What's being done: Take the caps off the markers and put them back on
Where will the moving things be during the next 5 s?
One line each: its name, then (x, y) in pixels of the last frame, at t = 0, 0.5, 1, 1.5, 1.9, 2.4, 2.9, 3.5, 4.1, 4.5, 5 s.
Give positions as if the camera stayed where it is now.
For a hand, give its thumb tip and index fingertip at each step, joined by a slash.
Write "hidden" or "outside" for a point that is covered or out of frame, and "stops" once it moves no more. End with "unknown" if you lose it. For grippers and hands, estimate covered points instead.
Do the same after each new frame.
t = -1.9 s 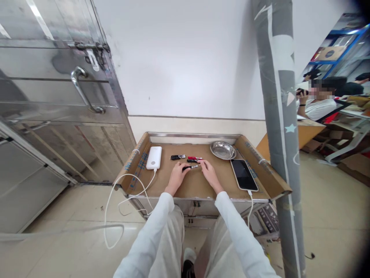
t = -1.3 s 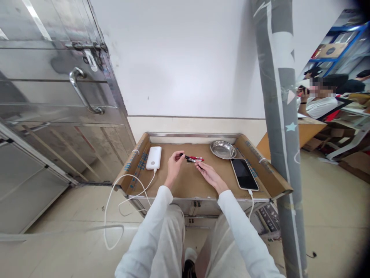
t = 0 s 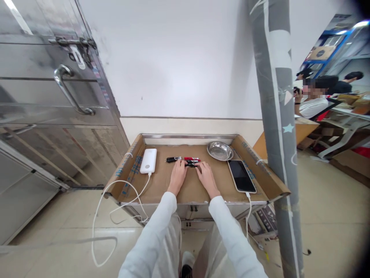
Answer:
black marker: (174, 161) (175, 161) (193, 165) (188, 167) (192, 169) stops
black marker: (174, 158) (174, 158) (174, 158) (174, 158) (174, 158) (174, 158) (174, 157) (175, 162) (188, 164) (191, 172) (192, 175)
left hand: (187, 165)/(188, 164) (173, 163)/(172, 163) (196, 166)/(194, 161) (182, 165)/(181, 162) (187, 169)/(190, 168) (189, 172)/(191, 172) (177, 161)/(177, 157) (172, 164)/(173, 163) (183, 160)/(182, 157) (187, 172)/(187, 172) (197, 178)/(198, 175)
right hand: (197, 167)/(194, 165) (200, 166)/(197, 165) (201, 166)/(198, 165) (198, 168)/(197, 165) (192, 173)/(187, 170) (196, 172)/(196, 172) (199, 170)/(196, 171) (195, 169)/(192, 162) (197, 168)/(194, 166) (202, 165)/(198, 163) (199, 166)/(193, 164)

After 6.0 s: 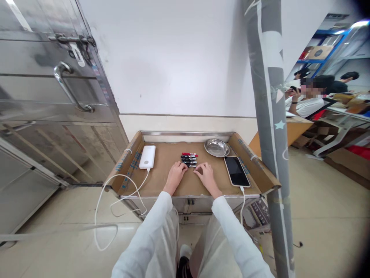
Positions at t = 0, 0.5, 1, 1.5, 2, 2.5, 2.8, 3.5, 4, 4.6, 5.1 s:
black marker: (189, 167) (188, 164) (188, 165) (188, 165) (188, 164) (188, 163) (189, 163) (185, 162) (172, 159) stops
left hand: (186, 169)/(186, 169) (185, 166)/(185, 166) (174, 163)/(175, 162) (178, 164)/(180, 164) (187, 166)/(187, 166) (189, 165)/(190, 164) (189, 166)/(190, 163) (188, 164)/(189, 162) (173, 161)/(175, 160) (185, 163)/(187, 163) (189, 166)/(190, 166)
right hand: (196, 170)/(196, 169) (193, 166)/(193, 166) (198, 165)/(195, 165) (197, 167)/(193, 167) (194, 167)/(193, 167) (193, 165)/(190, 164) (195, 164)/(192, 162) (194, 167)/(188, 158) (197, 165)/(193, 161) (196, 164)/(195, 164) (194, 165)/(192, 165)

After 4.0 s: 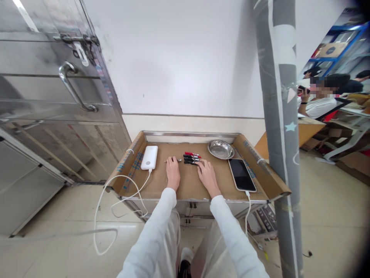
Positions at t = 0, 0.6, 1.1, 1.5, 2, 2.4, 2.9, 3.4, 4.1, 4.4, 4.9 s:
black marker: (191, 162) (192, 163) (192, 164) (192, 164) (192, 166) (192, 165) (175, 161) stops
left hand: (175, 162)/(177, 161) (188, 165)/(190, 165) (191, 168)/(193, 168) (191, 167)/(193, 167) (192, 168)/(192, 168) (191, 167)/(192, 166) (180, 162)/(180, 161) (177, 164)/(180, 162) (187, 162)/(188, 160) (188, 163)/(188, 161) (192, 165)/(194, 166)

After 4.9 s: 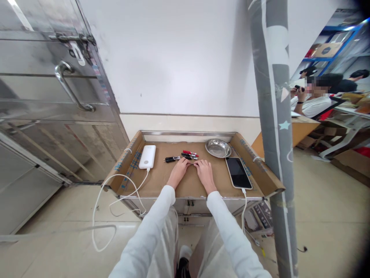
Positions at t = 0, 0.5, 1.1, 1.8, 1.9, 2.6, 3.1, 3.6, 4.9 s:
black marker: (189, 155) (189, 155) (189, 155) (189, 155) (189, 155) (189, 155) (189, 155) (190, 156) (193, 165)
black marker: (190, 158) (190, 158) (190, 161) (188, 161) (184, 159) (173, 161) stops
left hand: (189, 164)/(191, 165) (187, 163)/(192, 160) (191, 163)/(191, 162) (189, 162)/(189, 160) (186, 161)/(186, 159) (175, 162)/(177, 160) (184, 160)/(185, 157) (188, 160)/(187, 160) (194, 167)/(194, 164)
right hand: (196, 164)/(195, 165) (194, 164)/(193, 165) (201, 162)/(198, 161) (194, 166)/(191, 155) (195, 166)/(192, 154) (190, 161)/(185, 156) (196, 161)/(193, 157) (196, 161)/(195, 159) (200, 159)/(196, 159)

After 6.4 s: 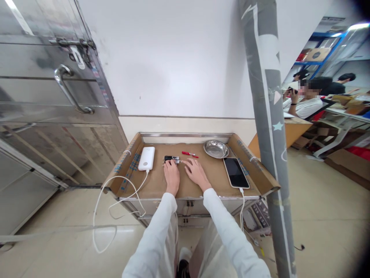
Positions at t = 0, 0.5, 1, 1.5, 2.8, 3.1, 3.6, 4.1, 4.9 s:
red marker: (190, 154) (190, 154) (190, 154) (190, 154) (189, 163) (187, 163) (170, 171) (172, 166) (171, 166)
left hand: (174, 165)/(175, 162) (180, 165)/(182, 163) (188, 161)/(190, 159) (188, 161)/(190, 162) (189, 166)/(189, 164) (188, 165)/(189, 163) (175, 169)/(176, 167) (182, 170)/(185, 167) (190, 169)/(192, 169)
right hand: (187, 167)/(182, 161) (192, 164)/(188, 159) (197, 162)/(196, 160) (196, 162)/(195, 162) (198, 163)/(196, 161) (194, 167)/(190, 160) (193, 168)/(192, 160) (197, 168)/(195, 163) (198, 168)/(195, 163)

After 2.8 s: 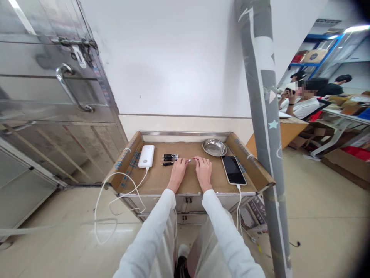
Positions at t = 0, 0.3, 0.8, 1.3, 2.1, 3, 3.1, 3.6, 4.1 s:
red marker: (188, 161) (186, 160) (169, 169) (171, 164) (170, 164) (187, 160) (190, 156) (189, 154) (191, 157)
left hand: (188, 164)/(188, 161) (187, 163)/(188, 160) (174, 167)/(175, 165) (181, 167)/(184, 165) (189, 166)/(191, 166) (187, 160)/(188, 158) (191, 156)/(190, 152) (184, 150)/(185, 149) (186, 158)/(188, 157)
right hand: (197, 160)/(195, 159) (193, 164)/(189, 158) (192, 166)/(191, 158) (196, 165)/(193, 161) (197, 166)/(194, 161) (190, 156)/(189, 158) (194, 155)/(192, 155) stops

